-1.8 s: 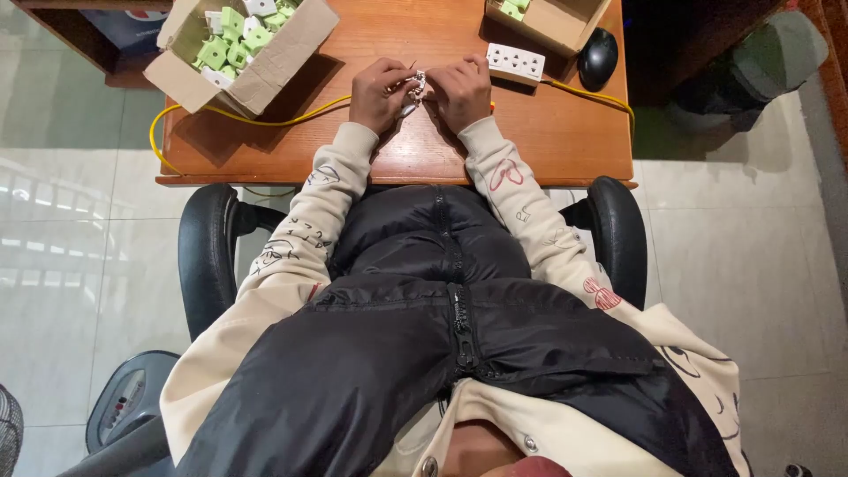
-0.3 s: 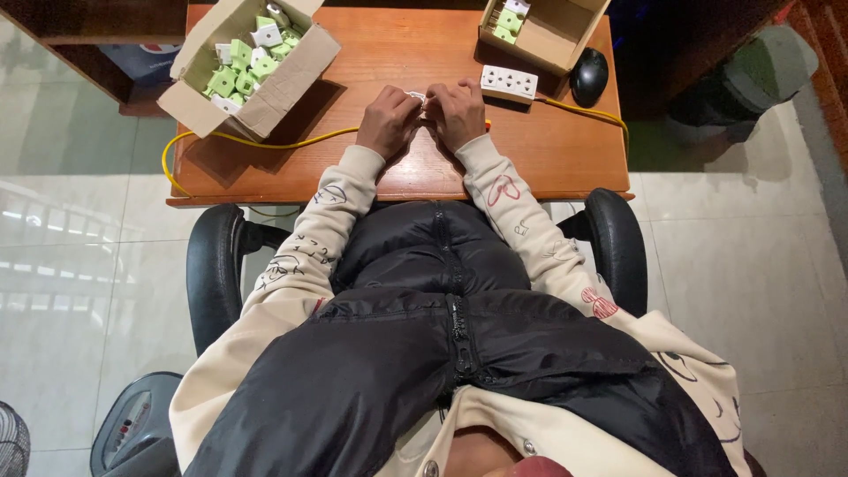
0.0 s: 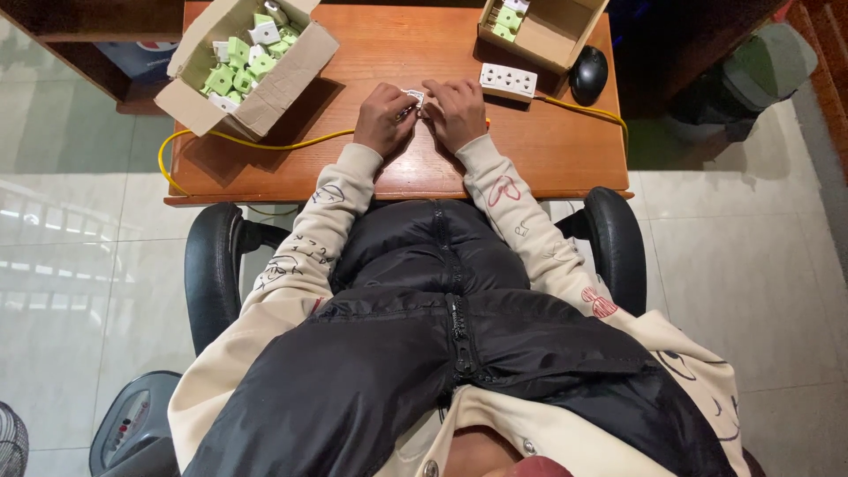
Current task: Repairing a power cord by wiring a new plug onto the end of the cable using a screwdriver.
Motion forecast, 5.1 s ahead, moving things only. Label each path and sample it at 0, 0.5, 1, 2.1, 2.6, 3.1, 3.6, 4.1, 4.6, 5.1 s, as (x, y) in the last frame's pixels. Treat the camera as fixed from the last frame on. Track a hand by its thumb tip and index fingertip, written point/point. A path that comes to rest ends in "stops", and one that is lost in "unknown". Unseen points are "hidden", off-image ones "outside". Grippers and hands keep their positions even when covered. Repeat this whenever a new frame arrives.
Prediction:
yellow-handled screwdriver: (488, 123) (460, 121) (436, 92) (416, 92) hidden hidden hidden hidden hidden hidden
left hand: (417, 107)/(418, 102) (408, 98)/(409, 93) (409, 100)/(410, 93) (411, 98)/(412, 94) (416, 98)/(408, 100) (412, 98)/(405, 104) (407, 101)/(399, 106) (404, 106)/(406, 105) (406, 97)/(402, 99) (403, 95)/(399, 97)
right hand: (421, 99)/(423, 83) (468, 125)/(469, 114) (452, 82)/(434, 84) (428, 77)/(428, 94) (421, 91)/(411, 86) (395, 77)/(419, 88) (397, 78)/(412, 83) (406, 89)/(403, 75) (409, 79)/(411, 82) (411, 81)/(414, 80)

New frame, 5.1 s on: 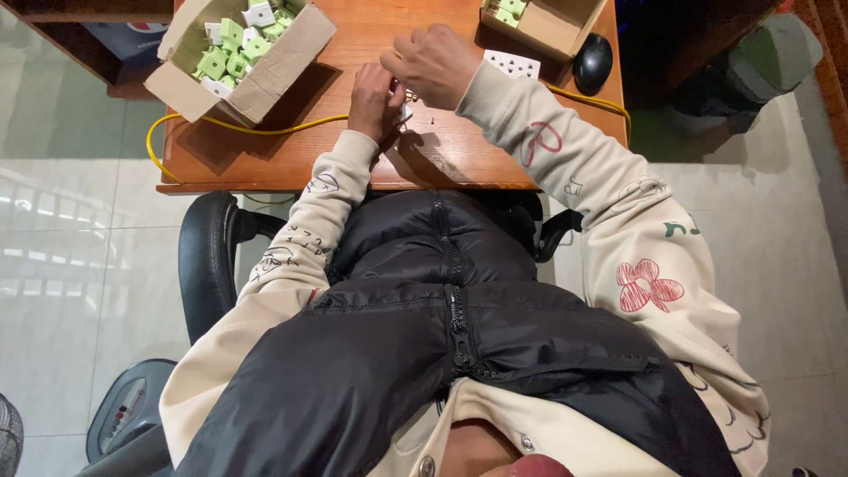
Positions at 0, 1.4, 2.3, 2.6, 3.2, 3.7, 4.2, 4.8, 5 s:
yellow-handled screwdriver: hidden (444, 33) (426, 76) (418, 79) (417, 84) (420, 98) (458, 72) (443, 76) (441, 79)
white plug body with prongs: (409, 94) (407, 85) (407, 85) (407, 85) (407, 85) (406, 82) (394, 85) stops
left hand: (397, 82)/(393, 84) (391, 70)/(383, 47) (402, 70)/(397, 61) (401, 73)/(399, 67) (401, 70)/(399, 68) (392, 66)/(391, 63) (392, 65)/(390, 62) (413, 80)/(409, 70) (417, 87)/(411, 73)
right hand: (405, 67)/(407, 66) (423, 31)/(440, 48) (400, 71)/(398, 65) (401, 68)/(405, 76) (416, 69)/(405, 73) (421, 93)/(412, 91) (414, 100)/(409, 95) (416, 80)/(420, 76) (413, 86)/(417, 79)

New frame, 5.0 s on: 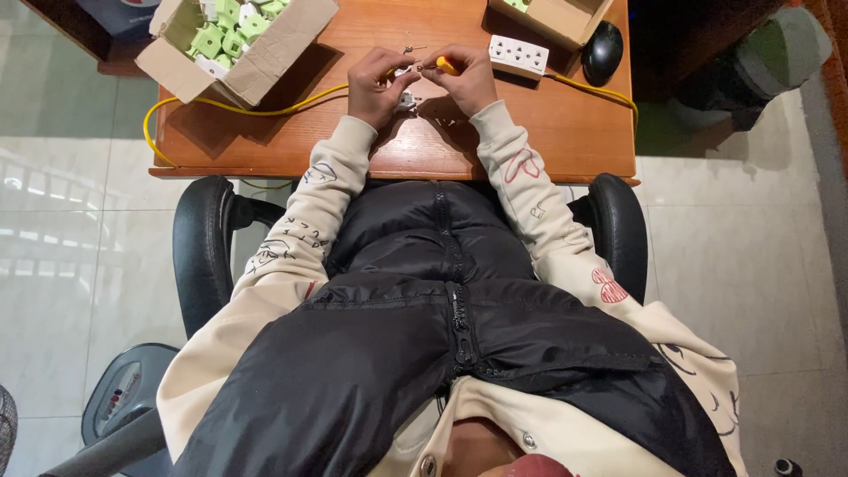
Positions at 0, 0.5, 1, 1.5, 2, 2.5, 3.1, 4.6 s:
yellow-handled screwdriver: (447, 65) (443, 68) (440, 68) (437, 70) (440, 72) (442, 69) (429, 52) (410, 68)
left hand: (422, 72)/(416, 57) (418, 69)/(417, 62) (420, 71)/(416, 60) (426, 79)/(417, 54) (417, 79)/(417, 76) (418, 82)/(420, 76) (413, 77)/(413, 73) (411, 74)/(409, 75)
right hand: (417, 71)/(422, 64) (415, 69)/(419, 64) (419, 68)/(418, 65) (419, 71)/(417, 66) (415, 77)/(422, 71) (425, 68)/(421, 59) (417, 45)/(427, 45) (406, 60)/(414, 58)

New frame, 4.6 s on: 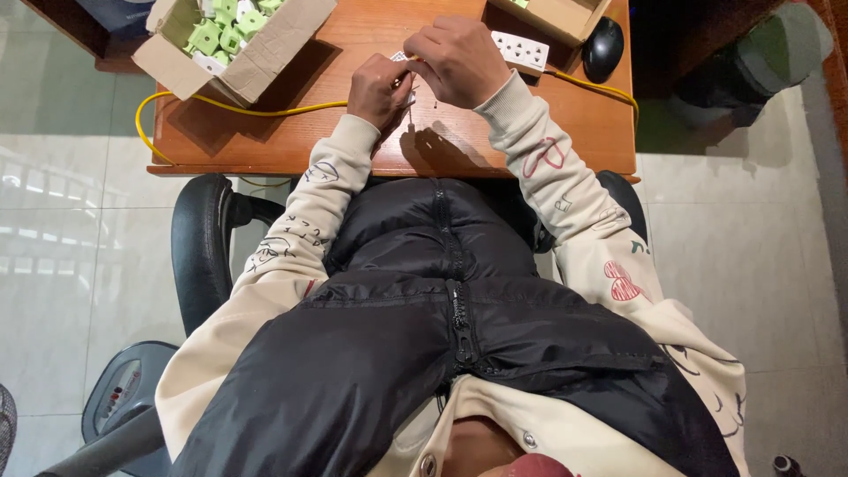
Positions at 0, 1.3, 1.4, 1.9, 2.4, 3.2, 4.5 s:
left hand: (410, 71)/(408, 72) (398, 83)/(399, 74) (402, 75)/(397, 72) (407, 74)/(402, 71) (409, 78)/(397, 73) (406, 82)/(404, 77) (410, 77)/(396, 85)
right hand: (406, 57)/(414, 55) (384, 60)/(399, 53) (397, 48)/(397, 53) (390, 39)/(410, 55) (400, 87)/(396, 51) (394, 42)/(408, 49) (389, 68)/(401, 61)

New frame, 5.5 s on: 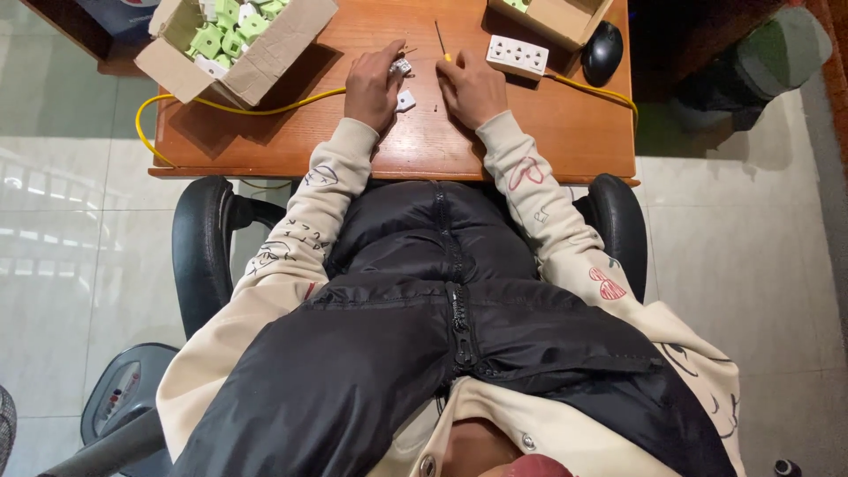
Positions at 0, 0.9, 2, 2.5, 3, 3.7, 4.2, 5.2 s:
yellow-handled screwdriver: (445, 54) (435, 34) stops
white plug cover: (405, 101) (405, 101) (405, 101) (405, 101) (405, 101) (405, 101) (398, 89) (406, 69)
left hand: (397, 71)/(404, 41) (393, 74)/(403, 62) (403, 77)/(408, 74) (403, 79)/(407, 76) (398, 80)/(406, 76) (383, 78)/(396, 75) (397, 99)/(394, 75) (406, 83)/(404, 65)
right hand: (438, 73)/(439, 65) (415, 54)/(412, 62) (416, 49)/(413, 64) (414, 50)/(411, 62) (411, 67)/(412, 68) (412, 68)/(414, 71) (410, 72)/(415, 71) (417, 64)/(415, 63)

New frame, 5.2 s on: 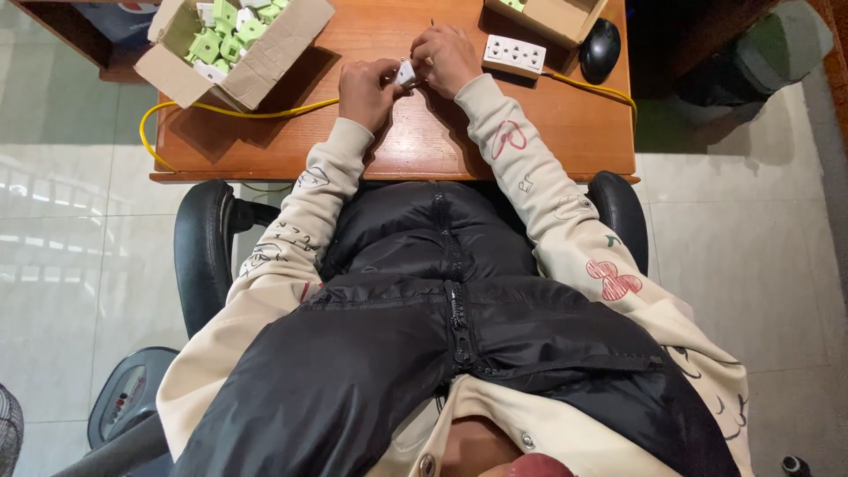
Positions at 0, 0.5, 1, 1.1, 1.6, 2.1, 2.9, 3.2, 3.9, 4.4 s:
white plug body with prongs: (409, 77) (413, 79) (406, 83) (404, 85) (397, 72) (406, 67) (418, 75) (419, 77) (430, 75) (422, 78)
white plug cover: (404, 73) (410, 75) (404, 80) (403, 82) (394, 72) (406, 71) (418, 78) (419, 81) (429, 79) (421, 82)
yellow power cable: (273, 115) (275, 116) (273, 119) (273, 118) (269, 118) (278, 125) (285, 123) (285, 123) (290, 125) (290, 137)
left hand: (404, 86)/(402, 68) (407, 85)/(403, 74) (415, 86)/(400, 77) (407, 86)/(400, 79) (396, 85)/(394, 73) (410, 82)/(407, 68) (423, 89)/(420, 76) (422, 93)/(422, 77) (394, 50)/(391, 53) (421, 72)/(416, 82)
right hand: (415, 67)/(413, 66) (412, 78)/(414, 63) (405, 84)/(411, 73) (408, 89)/(410, 76) (427, 80)/(437, 76) (429, 96)/(432, 99) (418, 76)/(428, 69) (416, 79)/(422, 61) (428, 72)/(431, 60) (418, 81)/(425, 65)

